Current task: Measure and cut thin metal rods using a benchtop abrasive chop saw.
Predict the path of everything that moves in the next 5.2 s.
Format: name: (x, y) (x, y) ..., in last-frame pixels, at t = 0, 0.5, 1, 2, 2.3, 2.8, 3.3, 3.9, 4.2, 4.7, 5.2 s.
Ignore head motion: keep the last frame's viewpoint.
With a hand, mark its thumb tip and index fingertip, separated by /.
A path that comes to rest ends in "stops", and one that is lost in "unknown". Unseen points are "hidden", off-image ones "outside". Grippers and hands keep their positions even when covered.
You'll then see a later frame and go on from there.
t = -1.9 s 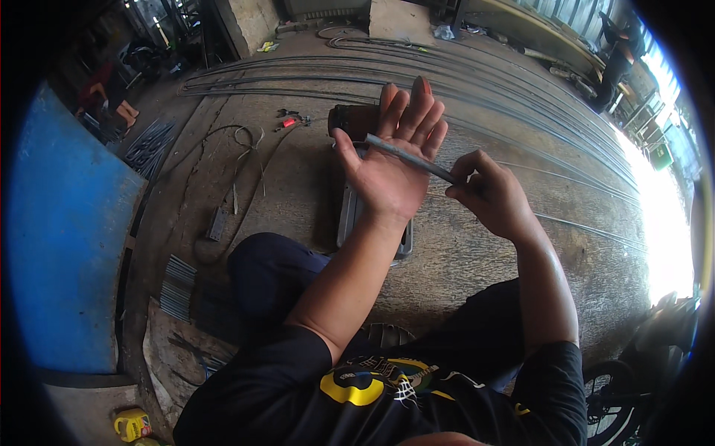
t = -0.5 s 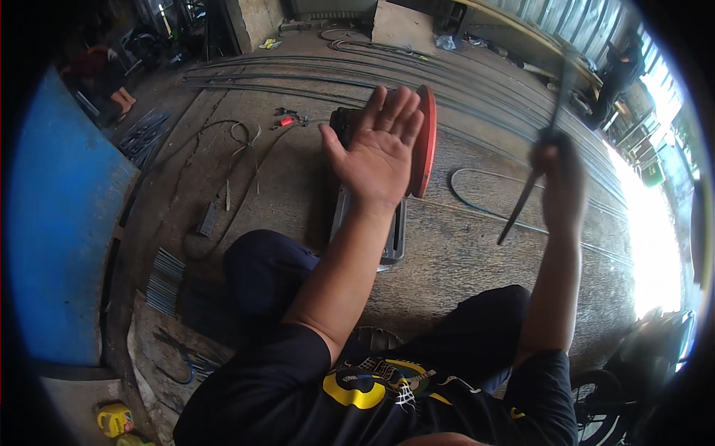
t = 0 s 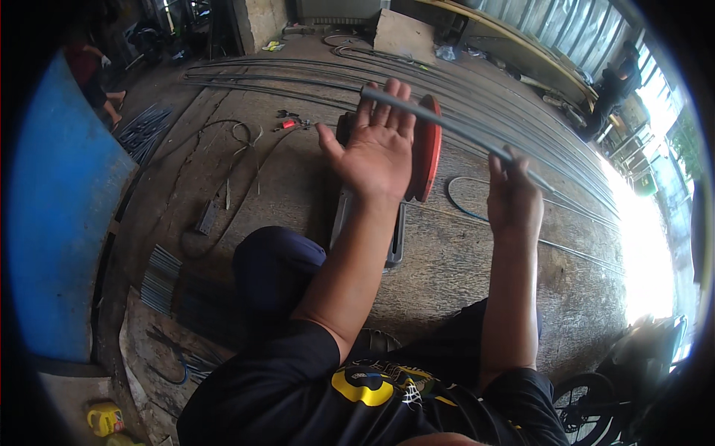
dark metal rod: (464, 134) (450, 151) (395, 107) (225, 252) (238, 274) (237, 277) (236, 290) stops
left hand: (316, 125)/(375, 84) (288, 127)/(348, 73) (377, 108)/(373, 91) (212, 243)/(214, 243) (230, 268)/(228, 272) (228, 269)/(222, 274) (220, 278)/(207, 280) stops
right hand: (524, 160)/(512, 158) (496, 163)/(486, 161) (436, 128)/(424, 123) (245, 263)/(246, 260) (263, 281)/(264, 276) (255, 280)/(256, 278) (263, 294)/(258, 293) (263, 296)/(259, 295) stops

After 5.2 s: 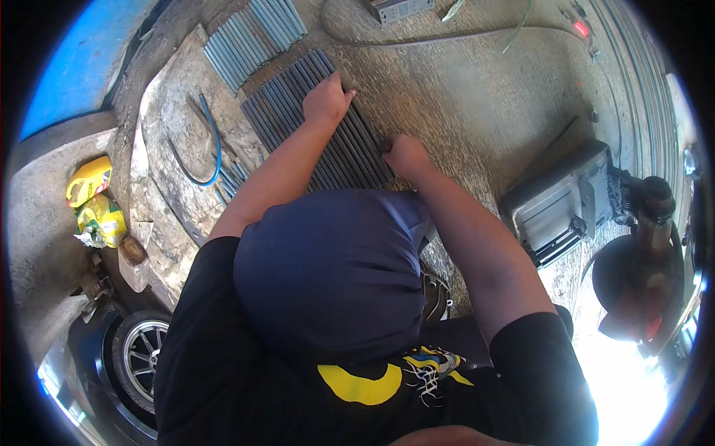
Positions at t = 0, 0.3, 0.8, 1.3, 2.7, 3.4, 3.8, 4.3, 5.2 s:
dark metal rod: (360, 117) (363, 119) (368, 116) (376, 99) (377, 102) (376, 100) (383, 102) stops
bunch of dark cut metal rods: (315, 126) (315, 126) (315, 126) (303, 127) (308, 128) (308, 130) (295, 153) stops
left hand: (353, 91)/(335, 80) (355, 92)/(334, 76) (357, 93)/(344, 70) (363, 106)/(362, 97) (350, 119)/(354, 108) (355, 116)/(351, 108) (359, 118)/(356, 104) (344, 121)/(337, 113) (316, 132)/(276, 118)
right hand: (387, 155)/(388, 149) (388, 156)/(389, 148) (387, 152)/(394, 143) (396, 142)/(394, 124) (401, 139)/(394, 120) (379, 144)/(382, 128) (360, 159)/(381, 139) (355, 165)/(382, 142) (368, 153)/(376, 141)

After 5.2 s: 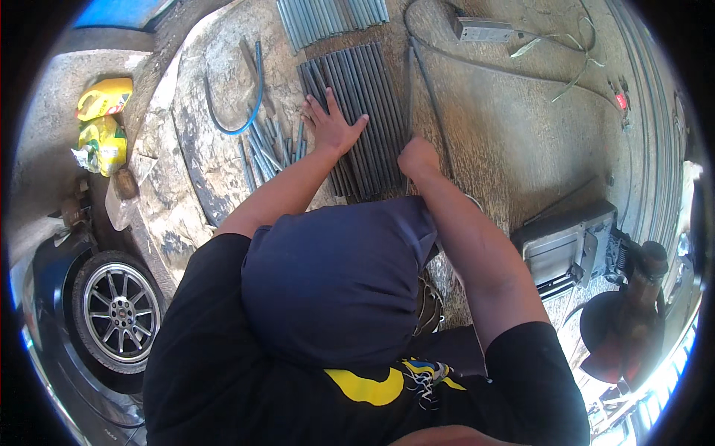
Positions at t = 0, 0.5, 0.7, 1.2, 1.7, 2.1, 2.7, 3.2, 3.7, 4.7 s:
dark metal rod: (437, 111) (437, 111) (437, 111) (435, 110) (409, 108) (411, 107) (396, 110) (402, 113) (426, 107) (430, 109)
left hand: (361, 118)/(326, 90) (351, 114)/(329, 89) (347, 114)/(327, 90) (393, 137)/(415, 127) (392, 140)/(403, 132) (385, 137)/(398, 127) (375, 147)/(390, 128) (363, 149)/(380, 127) (389, 147)/(395, 117) (381, 140)/(381, 125)
right hand: (406, 152)/(415, 144) (377, 151)/(381, 143) (373, 148)/(377, 140) (450, 137)/(451, 130) (406, 143)/(421, 135) (411, 142)/(421, 135) (403, 146)/(413, 136) (412, 145)/(419, 140) (434, 140)/(440, 133) (439, 142)/(444, 134)

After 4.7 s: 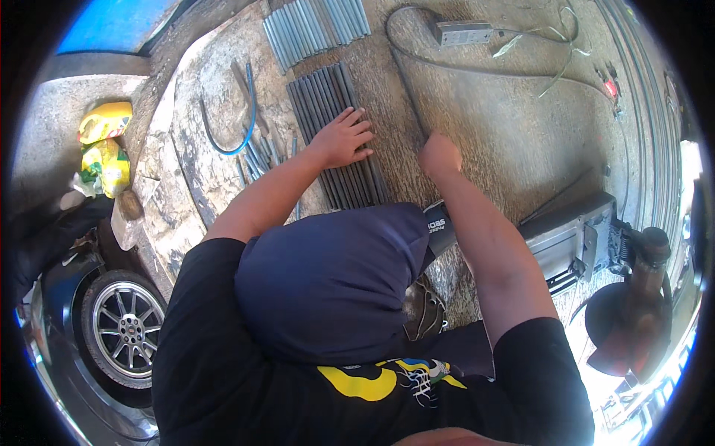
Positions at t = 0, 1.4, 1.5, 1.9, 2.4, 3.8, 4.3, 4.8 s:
left hand: (372, 152)/(371, 137) (352, 160)/(354, 145) (354, 159)/(355, 144) (376, 159)/(378, 150) (364, 158)/(367, 147) (376, 157)/(375, 148) (360, 162)/(359, 155) (336, 156)/(338, 129)

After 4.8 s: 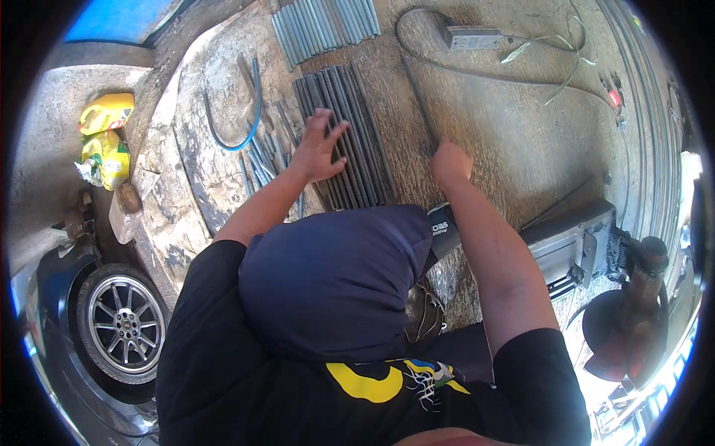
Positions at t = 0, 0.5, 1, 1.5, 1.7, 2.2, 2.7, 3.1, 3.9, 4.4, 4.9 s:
bunch of dark cut metal rods: (344, 138) (340, 138) (342, 136) (340, 136) (338, 138) (340, 137) (341, 136) (341, 136) (345, 118) stops
left hand: (341, 156)/(344, 129) (307, 136)/(286, 122) (311, 105)/(301, 94) (314, 106)/(302, 101) (317, 110)/(304, 103) (317, 110)/(293, 105) (317, 110)/(300, 108) (316, 109)/(296, 107) (314, 105)/(295, 101) (405, 79)/(394, 77) (579, 195)/(571, 179)
right hand: (442, 155)/(443, 146) (426, 147)/(429, 139) (385, 170)/(393, 155) (378, 171)/(381, 157) (369, 170)/(372, 157) (428, 141)/(437, 132) (436, 131)/(439, 128) (435, 136)/(436, 133) (477, 160)/(485, 157) (544, 201)/(542, 203) (576, 215)/(567, 212)

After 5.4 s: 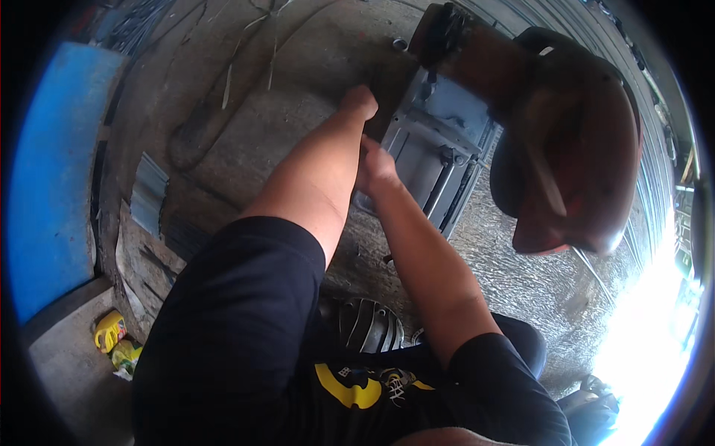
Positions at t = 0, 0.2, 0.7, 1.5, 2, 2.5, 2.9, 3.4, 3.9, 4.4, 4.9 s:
thin dark metal rod: hidden (371, 118) (339, 102) (376, 138) (375, 100) (396, 123) (410, 124) (408, 127) stops
left hand: (368, 102)/(363, 102) (370, 105)/(366, 106) (337, 70)/(325, 76) (330, 118)/(349, 124) (344, 76)/(352, 84) (368, 99)/(377, 108) (380, 104)/(388, 109) (380, 101)/(387, 114) (379, 103)/(372, 122) (384, 100)/(378, 125) (361, 105)/(365, 115)
right hand: (362, 135)/(351, 136) (351, 142)/(342, 140) (350, 127)/(336, 135) (417, 139)/(397, 145) (402, 108)/(391, 108) (407, 133)/(394, 132) (423, 155)/(415, 160) (490, 193)/(483, 191) (517, 188)/(506, 188) (520, 192)/(513, 189) (520, 193)/(511, 183)

